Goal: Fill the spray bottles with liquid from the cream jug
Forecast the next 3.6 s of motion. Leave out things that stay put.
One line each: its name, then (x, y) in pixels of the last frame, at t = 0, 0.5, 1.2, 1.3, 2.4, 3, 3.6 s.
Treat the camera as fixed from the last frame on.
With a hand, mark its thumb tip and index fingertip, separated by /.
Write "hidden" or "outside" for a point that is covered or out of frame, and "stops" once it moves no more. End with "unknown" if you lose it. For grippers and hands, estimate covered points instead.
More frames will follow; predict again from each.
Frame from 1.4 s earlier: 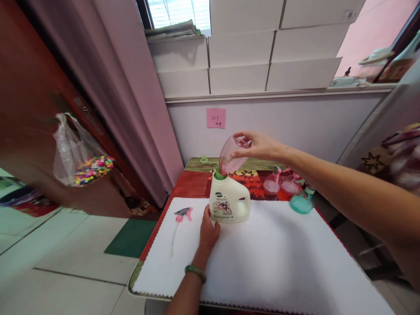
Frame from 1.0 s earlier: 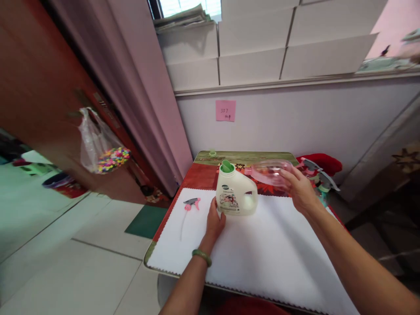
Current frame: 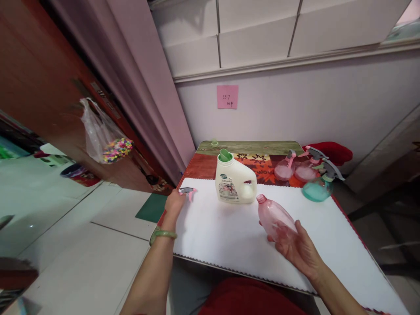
translucent pink bottle: (277, 220) (248, 221) (250, 224) (257, 226) (248, 217) (246, 219) (245, 219)
pink and grey spray head: (188, 192) (162, 187) (170, 186) (161, 186) (208, 190) stops
left hand: (185, 188)/(183, 189) (173, 185)/(173, 183) (181, 180)/(185, 178) (174, 179)/(179, 178) (217, 188)/(221, 186) (219, 191)/(223, 188) (216, 190)/(225, 188)
right hand: (292, 220)/(274, 221) (257, 228)/(250, 209) (255, 239)/(257, 211) (260, 238)/(262, 212) (243, 224)/(260, 208) (264, 206)/(236, 213) (237, 234)/(255, 206)

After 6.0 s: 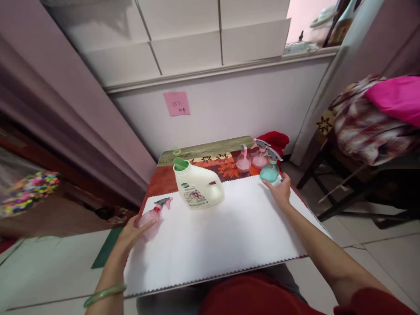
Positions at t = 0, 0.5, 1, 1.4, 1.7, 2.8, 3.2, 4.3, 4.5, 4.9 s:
translucent pink bottle: (149, 224) (160, 190) (169, 181) (167, 184) stops
pink and grey spray head: (163, 203) (172, 182) (175, 180) stops
translucent teal bottle: (269, 175) (269, 174) (270, 175) (274, 176) (242, 188) (208, 227) (207, 221) (228, 177) (217, 166) (208, 162)
pale green and grey spray head: (274, 156) (274, 156) (276, 158) (287, 158) (248, 151) (179, 189) (175, 186) (140, 229) (150, 234) (145, 238)
left hand: (155, 218)/(143, 217) (167, 193)/(154, 187) (170, 177)/(164, 171) (147, 195)/(130, 191) (139, 205)/(147, 201) (188, 194)/(194, 194) (187, 188)/(195, 188) (144, 222)/(155, 222) (158, 230)/(165, 229) (155, 233)/(164, 230)
right hand: (264, 179)/(283, 173) (260, 176)/(280, 171) (257, 177)/(279, 172) (261, 177)/(282, 175) (241, 195)/(240, 182) (228, 208)/(201, 227) (232, 214)/(210, 208) (226, 190)/(235, 167) (215, 177)/(224, 155) (204, 170)/(210, 149)

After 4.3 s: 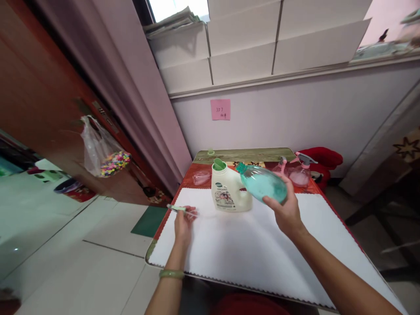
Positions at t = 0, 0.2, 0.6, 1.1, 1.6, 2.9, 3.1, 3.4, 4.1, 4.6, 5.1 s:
translucent teal bottle: (264, 185) (255, 171) (244, 166) (239, 163) (237, 161) (223, 146) (220, 145) stops
pale green and grey spray head: (180, 209) (187, 216) stops
left hand: (181, 205)/(188, 207) (189, 215)/(194, 217) stops
right hand: (262, 196)/(274, 176) (253, 181)/(264, 162) (243, 172)/(251, 153) (240, 168)/(245, 149) (237, 165)/(241, 145) (222, 153)/(222, 128) (219, 153)/(217, 127) stops

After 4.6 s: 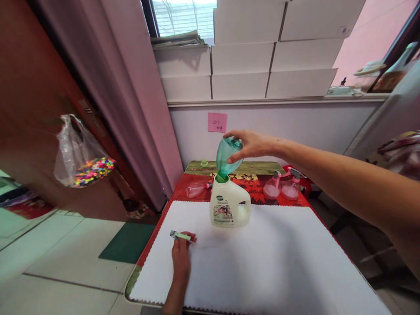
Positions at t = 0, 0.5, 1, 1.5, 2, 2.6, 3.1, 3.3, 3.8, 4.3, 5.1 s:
translucent teal bottle: (228, 155) (230, 154) (232, 155) (250, 158) (259, 224) (249, 230) (260, 234) (260, 229) (241, 236) (231, 247) (191, 212)
pale green and grey spray head: (181, 235) (181, 236) (181, 236) (170, 233) (159, 208) (202, 201) (217, 202) (214, 203) (206, 201) (200, 206) (206, 204)
left hand: (184, 235)/(188, 234) (186, 235)/(189, 234) (186, 235)/(189, 234) (176, 228)/(181, 232) (165, 202)/(177, 207) (207, 199)/(217, 202) (225, 202)/(234, 205) (225, 204)/(234, 204) (215, 204)/(224, 207) (205, 213)/(216, 213) (196, 223)/(189, 203)
right hand: (228, 162)/(223, 138) (229, 162)/(225, 139) (231, 162)/(228, 141) (253, 164)/(255, 145) (266, 235)/(263, 204) (249, 245)/(258, 212) (252, 244)/(265, 236) (255, 237)/(259, 213) (238, 267)/(253, 219) (241, 225)/(223, 259) (247, 248)/(248, 245)

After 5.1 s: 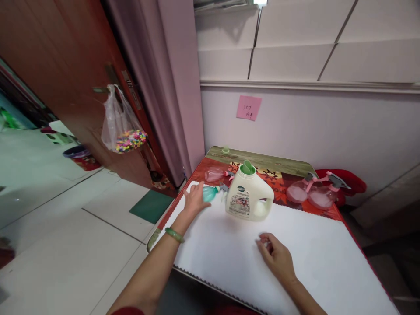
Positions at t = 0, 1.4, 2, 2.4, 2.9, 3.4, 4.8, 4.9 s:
translucent teal bottle: (209, 193) (216, 177) stops
translucent pink bottle: (297, 192) (297, 192) (299, 187) (304, 190) (290, 235) (281, 244) (282, 226) (290, 223)
pink and grey spray head: (308, 179) (308, 179) (310, 176) (319, 179) (310, 188) (293, 184) (214, 158) (168, 155)
left hand: (211, 205)/(207, 185) (230, 221)/(211, 203) (234, 231)/(231, 213) (236, 232)/(235, 216) (314, 203)/(304, 196) (292, 199)/(302, 203) (222, 154)/(229, 156) (178, 154)/(194, 155)
right hand: (260, 242)/(261, 239) (286, 218)/(288, 215) (291, 188)/(309, 183) (300, 191)/(311, 183) (293, 241)/(289, 201) (298, 224)/(255, 244) (278, 243)/(301, 221) (284, 238)/(305, 216)

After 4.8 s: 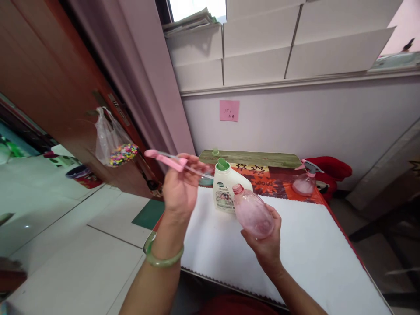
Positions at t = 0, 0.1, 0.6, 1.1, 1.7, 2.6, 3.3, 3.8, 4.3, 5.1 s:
translucent pink bottle: (253, 214) (261, 210) (257, 173) (246, 166) (243, 164) (241, 159) (232, 148) (221, 144) (221, 143) (231, 145)
pink and grey spray head: (168, 161) (136, 163) (178, 218) stops
left hand: (177, 157)/(185, 158) (147, 162)/(161, 161) (185, 216)/(189, 213) (187, 218)/(190, 215) stops
right hand: (244, 227)/(267, 207) (250, 222)/(271, 203) (262, 174)/(260, 165) (251, 163)/(250, 158) (248, 159)/(248, 156) (243, 154)/(246, 150) (226, 147)/(236, 137) (212, 147)/(220, 132) (212, 146)/(221, 132) (225, 145)/(234, 132)

